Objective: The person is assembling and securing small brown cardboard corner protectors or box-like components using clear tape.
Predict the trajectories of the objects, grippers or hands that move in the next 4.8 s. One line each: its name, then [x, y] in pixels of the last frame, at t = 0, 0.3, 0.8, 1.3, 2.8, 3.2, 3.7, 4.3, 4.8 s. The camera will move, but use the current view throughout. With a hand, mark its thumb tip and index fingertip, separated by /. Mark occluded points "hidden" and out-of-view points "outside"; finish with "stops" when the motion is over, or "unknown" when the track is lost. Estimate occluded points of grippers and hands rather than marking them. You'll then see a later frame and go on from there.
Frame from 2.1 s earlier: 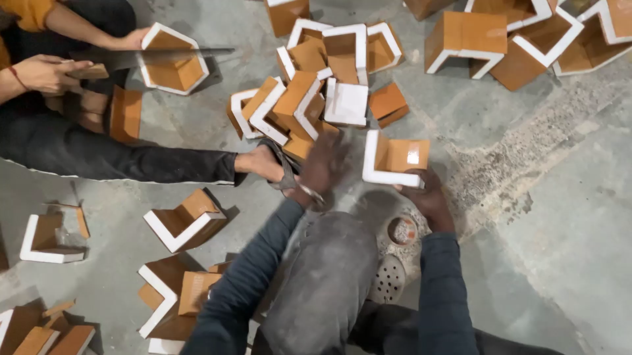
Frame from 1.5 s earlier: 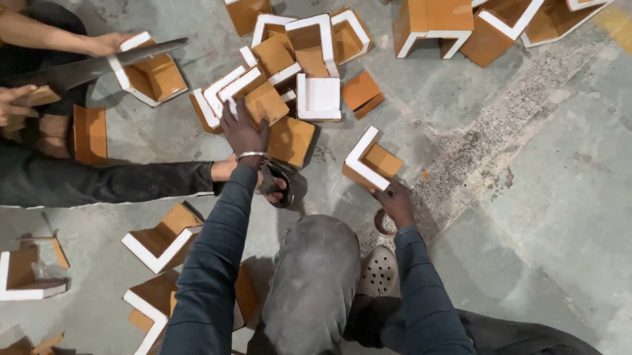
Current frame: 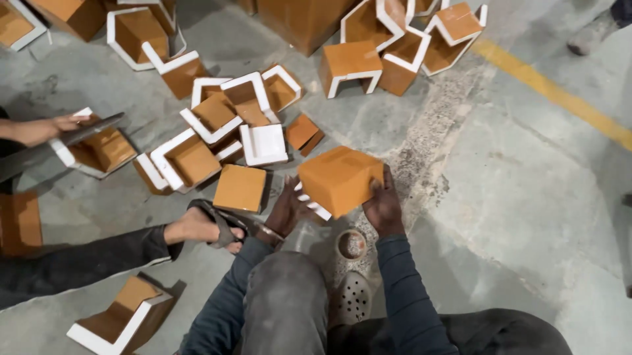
brown cardboard corner protector with white foam: [314, 204] [314, 204] [314, 204] [314, 204] [314, 204] [305, 203] [306, 202] [339, 184] [341, 178]
brown cardboard corner protector with white foam: [341, 179] [317, 178] [311, 161] [351, 169] [332, 169] [325, 180] [319, 181] [311, 185] [310, 184]
left hand: [291, 183]/[306, 176] [290, 173]/[298, 166] [285, 169]/[295, 161] [320, 200]/[312, 181] [314, 199]/[310, 186] [303, 207]/[301, 195] [302, 197]/[307, 204] [313, 195]/[290, 185] [312, 194]/[289, 177]
right hand: [375, 181]/[378, 163] [355, 186]/[358, 156] [329, 205]/[325, 177] [368, 175]/[356, 163] [345, 156]/[344, 144] [331, 174]/[324, 158] [311, 191]/[329, 164] [338, 198]/[348, 180] [339, 189]/[348, 177]

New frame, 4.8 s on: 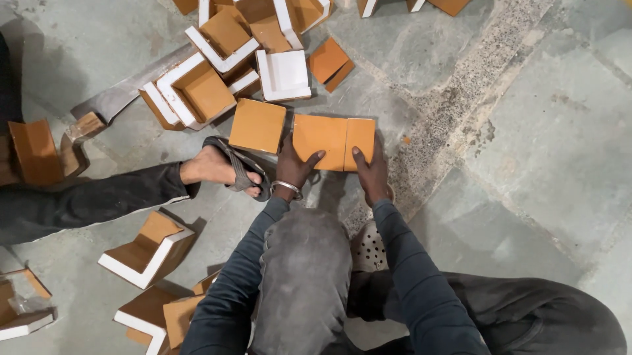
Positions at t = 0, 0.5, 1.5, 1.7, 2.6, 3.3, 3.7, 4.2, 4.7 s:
brown cardboard corner protector with white foam: [359, 142] [372, 139] [373, 142] [371, 145] [369, 169] [369, 154] [370, 153] [370, 152] [360, 164]
brown cardboard corner protector with white foam: [320, 140] [333, 137] [341, 129] [339, 131] [332, 128] [332, 144] stops
roll of clear tape: [367, 198] [367, 198] [376, 191] [369, 202] [351, 153] [399, 160] [395, 161] [395, 162] [380, 153]
left hand: [323, 152]/[296, 130] [336, 147]/[309, 130] [359, 155]/[312, 113] [359, 156]/[312, 114] [324, 132]/[321, 136] [295, 125]/[300, 132] [303, 130]/[301, 134] [330, 128]/[313, 134] [317, 129]/[310, 126]
right hand: [355, 148]/[368, 131] [368, 147]/[381, 133] [377, 214]/[377, 201] [376, 209]/[377, 199] [351, 150]/[348, 142] [398, 153]/[397, 155] [390, 158]/[390, 158] [390, 156]/[391, 155] [365, 145]/[371, 142]

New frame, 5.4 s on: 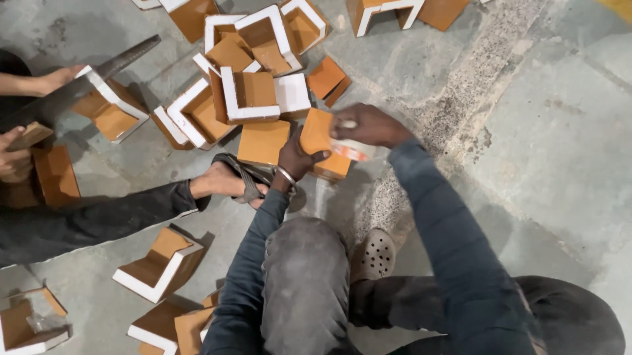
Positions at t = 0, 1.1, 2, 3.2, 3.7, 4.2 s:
brown cardboard corner protector with white foam: [332, 164] [322, 146] [301, 138] [312, 137] [311, 141] [315, 142]
brown cardboard corner protector with white foam: [319, 133] [333, 124] [312, 118] [321, 115] stops
roll of clear tape: [348, 141] hidden hidden [393, 183] [380, 192] [380, 192]
left hand: [329, 153]/[310, 126] [372, 144]/[373, 132] [358, 142]/[357, 140] [362, 141]/[362, 141] [369, 158]/[372, 149] [310, 123]/[297, 106]
right hand: [332, 136]/[332, 133] [359, 151]/[363, 138] [350, 154]/[357, 148] [370, 189]/[385, 179] [335, 145]/[329, 127] [342, 130]/[325, 127]

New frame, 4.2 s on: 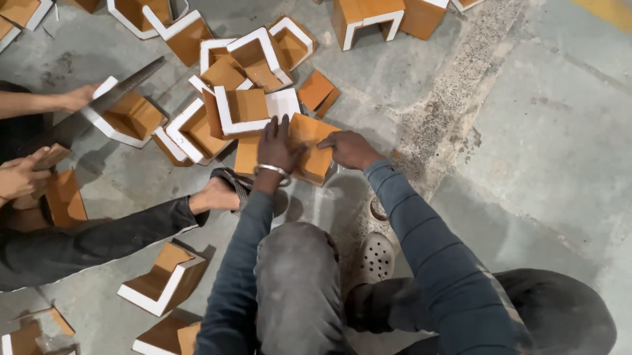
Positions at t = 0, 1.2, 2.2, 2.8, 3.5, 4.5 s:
brown cardboard corner protector with white foam: [312, 163] [313, 161] [315, 144] [312, 143] [310, 140] [314, 156]
brown cardboard corner protector with white foam: [311, 138] [309, 132] [349, 151] [344, 157] stops
roll of clear tape: [379, 208] [379, 208] [379, 208] [360, 194] [327, 164] [387, 169]
left hand: [306, 145]/[293, 130] [314, 136]/[285, 108] [328, 161]/[315, 159] [305, 146]/[295, 144] [312, 144]/[313, 146] [296, 143]/[300, 149]
right hand: [337, 149]/[321, 148] [328, 175]/[330, 162] [375, 157]/[377, 160] [375, 202]/[363, 188] [335, 173]/[329, 170] [382, 160]/[381, 159]

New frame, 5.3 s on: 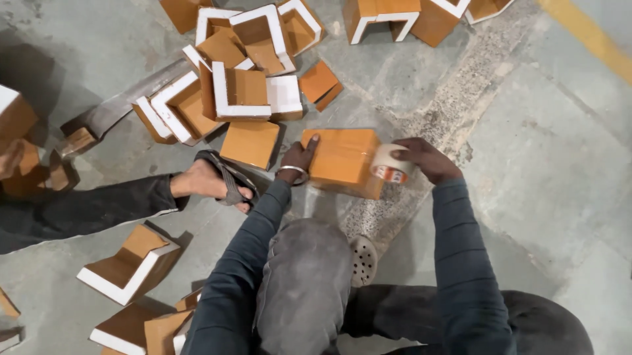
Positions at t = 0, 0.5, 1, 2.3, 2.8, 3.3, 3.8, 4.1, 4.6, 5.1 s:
brown cardboard corner protector with white foam: [321, 158] [342, 171] [329, 161] [288, 145] [295, 146] [288, 143] [292, 145] [284, 145] [293, 146] [299, 139]
brown cardboard corner protector with white foam: [348, 158] [337, 157] [339, 144] [308, 129] [312, 130] [303, 126] [308, 126] [300, 127] [305, 124] [308, 124]
roll of clear tape: [391, 164] [333, 141] [369, 161] hidden [367, 167] [371, 192] [375, 200] stops
left hand: [316, 137]/[304, 153] [342, 167]/[311, 128] [335, 164]/[302, 125] [341, 157]/[339, 156] [347, 154]/[345, 155] [340, 147]/[339, 150] [349, 160]/[348, 149] [331, 175]/[332, 165] [292, 133]/[272, 104] [302, 133]/[271, 102]
right hand: [398, 153]/[395, 144] [319, 125]/[331, 132] [353, 155]/[365, 148] [335, 165]/[339, 158] [348, 165]/[349, 163] [350, 195]/[349, 184] [307, 149]/[313, 132] [298, 159]/[302, 139] [298, 153]/[297, 135] [307, 142]/[324, 130]

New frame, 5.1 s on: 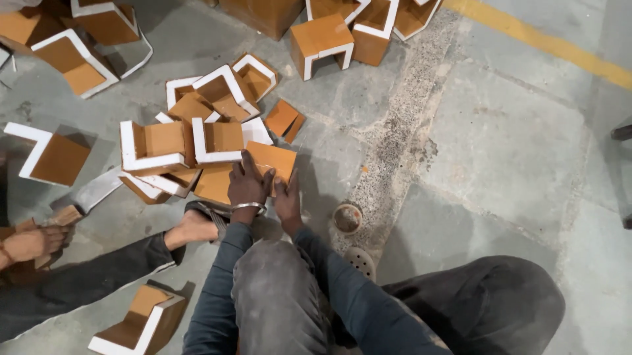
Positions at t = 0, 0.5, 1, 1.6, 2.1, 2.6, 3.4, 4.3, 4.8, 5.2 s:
brown cardboard corner protector with white foam: [273, 179] [311, 197] hidden hidden hidden hidden hidden hidden hidden hidden
brown cardboard corner protector with white foam: [273, 162] [299, 172] hidden hidden hidden hidden hidden hidden hidden hidden
foam-lined cardboard corner piece: hidden hidden hidden [230, 354] [199, 286] [259, 212] [302, 198] stops
foam-lined cardboard corner piece with taped side: [218, 141] [218, 141] [218, 141] [218, 141] [218, 141] [218, 141] [296, 142] [306, 159] [296, 153] [310, 150]
left hand: [274, 173]/[242, 152] [267, 192]/[243, 172] [251, 253]/[243, 234] outside/[216, 348] [194, 290]/[203, 264] [240, 188]/[223, 172] [275, 180]/[271, 159] [284, 175]/[300, 174] [292, 178]/[293, 169] [306, 192]/[296, 178]
right hand: [280, 181]/[294, 168] [310, 157]/[312, 155] [329, 159]/[336, 146] [344, 221]/[338, 210] [277, 238]/[264, 232] [290, 204]/[287, 194] [316, 165]/[317, 143] [317, 196]/[300, 130] [315, 166]/[317, 136] [321, 149]/[317, 139]

